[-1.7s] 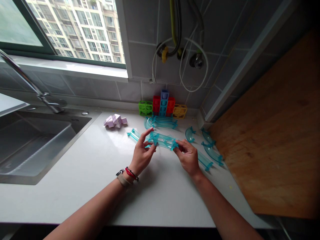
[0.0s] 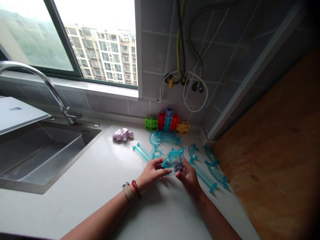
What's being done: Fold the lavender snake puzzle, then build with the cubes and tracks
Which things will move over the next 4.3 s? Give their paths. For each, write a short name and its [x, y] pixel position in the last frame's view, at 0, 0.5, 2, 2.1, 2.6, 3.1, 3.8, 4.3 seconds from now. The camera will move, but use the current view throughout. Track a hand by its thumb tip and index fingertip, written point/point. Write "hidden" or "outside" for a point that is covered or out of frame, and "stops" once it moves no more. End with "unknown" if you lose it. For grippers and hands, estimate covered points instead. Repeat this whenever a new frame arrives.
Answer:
large curved teal track tube: [174, 161] [177, 162] [181, 158] [181, 159] [180, 159] [175, 157] [177, 139] [168, 130]
left hand: [173, 172]/[170, 168] [168, 166]/[168, 166] [170, 166]/[171, 169] [170, 166]/[172, 168] [170, 167]/[172, 168] [162, 161]/[164, 154] [158, 153]/[162, 150] [166, 159]/[169, 166]
right hand: [176, 173]/[172, 168] [192, 167]/[175, 163] [186, 163]/[173, 168] [186, 163]/[173, 169] [187, 162]/[174, 166] [199, 160]/[193, 150] [180, 145]/[176, 138] [167, 129]/[168, 126]

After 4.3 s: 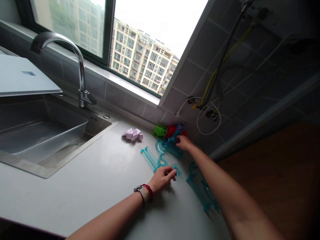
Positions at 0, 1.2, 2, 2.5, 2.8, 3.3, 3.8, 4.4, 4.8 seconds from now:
small teal square connector: [162, 162] [162, 162] [162, 162] [162, 162] [162, 162] [162, 162] [162, 162] [168, 154] [179, 163]
left hand: [179, 171]/[177, 178] [171, 166]/[167, 173] [173, 143]/[175, 138] [174, 142]/[174, 139] [175, 142]/[177, 136] [166, 148]/[166, 146] [166, 161]/[165, 155] [169, 161]/[175, 154] [184, 171]/[182, 161]
right hand: [175, 141]/[176, 138] [166, 186]/[163, 183] [164, 176]/[160, 176] [168, 174]/[162, 177] [168, 174]/[163, 178] [169, 175]/[164, 181] [167, 175]/[163, 180] [165, 177]/[161, 179] [164, 177]/[161, 179]

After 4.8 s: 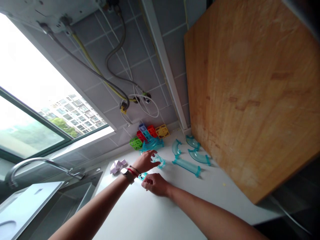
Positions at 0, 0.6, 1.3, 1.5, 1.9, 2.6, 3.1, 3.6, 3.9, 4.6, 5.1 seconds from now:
small teal square connector: [155, 159] [160, 161] [158, 161] [157, 158] [159, 161] [161, 164] stops
left hand: [160, 163]/[158, 155] [164, 165]/[161, 156] [159, 167]/[158, 155] [159, 164]/[158, 153] [161, 167]/[160, 156] [134, 203]/[135, 193] [131, 219]/[133, 212] [130, 220]/[133, 216] [130, 220]/[133, 216] [129, 221]/[131, 216] [128, 223]/[132, 220]
right hand: [142, 185]/[143, 187] [142, 185]/[143, 188] [143, 186]/[142, 187] [142, 187]/[143, 187] [143, 186]/[143, 188] [143, 185]/[144, 188] [144, 183]/[146, 185] [144, 186]/[147, 186] [143, 187]/[146, 187] [145, 195]/[141, 190] [147, 195]/[142, 195]

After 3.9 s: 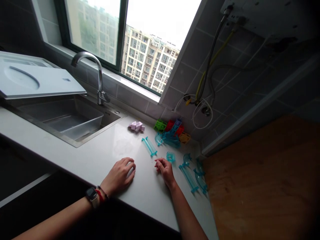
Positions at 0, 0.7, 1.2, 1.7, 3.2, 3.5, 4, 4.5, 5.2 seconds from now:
straight teal track half: [149, 147] [149, 147] [149, 147] [149, 147] [158, 145] [160, 150] [161, 156] [163, 159] [161, 153]
straight teal track half: [189, 179] [189, 179] [189, 179] [189, 179] [189, 179] [189, 179] [186, 177] [193, 182] [176, 157]
left hand: [135, 171]/[136, 170] [133, 170]/[135, 169] [131, 171]/[134, 172] [147, 140]/[145, 136] [160, 141]/[158, 145] [162, 146]/[160, 149] [163, 148]/[162, 152] [167, 154]/[165, 156] [163, 147]/[164, 147]
right hand: [158, 161]/[155, 162] [150, 166]/[149, 160] [153, 167]/[149, 163] [176, 193]/[171, 189] [182, 190]/[178, 186] [186, 186]/[184, 183] [185, 180]/[185, 172] [196, 182]/[190, 180] [176, 160]/[177, 153]

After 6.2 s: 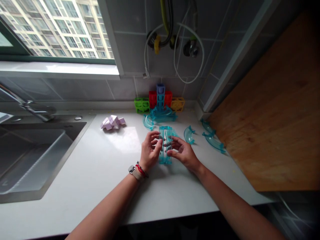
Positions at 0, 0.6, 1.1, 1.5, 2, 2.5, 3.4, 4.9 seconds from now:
straight teal track half: [163, 145] [167, 142] [169, 140] [170, 140] [168, 147] [170, 151] [163, 161] [162, 116]
straight teal track half: [169, 145] [171, 142] [173, 140] [173, 140] [171, 147] [173, 151] [166, 160] [162, 115]
small curved teal track half: [148, 122] [148, 122] [148, 122] [148, 122] [148, 122] [148, 122] [144, 128] [142, 165]
left hand: [162, 140]/[160, 135] [165, 139]/[167, 136] [167, 141]/[169, 134] [168, 143]/[167, 133] [151, 134]/[153, 131] [152, 140]/[153, 138] [148, 141]/[150, 135] [146, 190]/[150, 184]
right hand: [167, 153]/[168, 138] [171, 151]/[174, 136] [172, 150]/[174, 137] [173, 148]/[174, 137] [172, 151]/[171, 142] [174, 147]/[165, 144] [168, 156]/[155, 152] [169, 120]/[167, 113]

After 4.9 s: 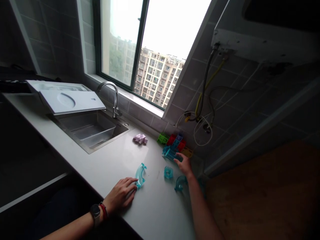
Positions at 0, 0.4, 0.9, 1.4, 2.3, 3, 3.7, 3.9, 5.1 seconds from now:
straight teal track half: [171, 154] [169, 160] [169, 157] [171, 160] stops
straight teal track half: [172, 153] [169, 159] [169, 157] [172, 159] stops
small curved teal track half: [180, 184] [180, 184] [180, 184] [180, 184] [180, 184] [180, 184] [180, 184] [180, 184] [170, 193]
left hand: [134, 192]/[138, 192] [133, 192]/[136, 192] [133, 192]/[136, 192] [133, 192]/[139, 188] [133, 192]/[136, 191] [121, 212]/[121, 217] [131, 184]/[146, 181] [130, 184]/[146, 181] [139, 176]/[143, 171]
right hand: [174, 159]/[175, 154] [170, 163]/[170, 158] [170, 162]/[172, 161] [173, 192]/[171, 190] [167, 236]/[164, 227] [167, 237]/[165, 231] [164, 227]/[162, 224] [165, 212]/[165, 206] [165, 203]/[176, 193]

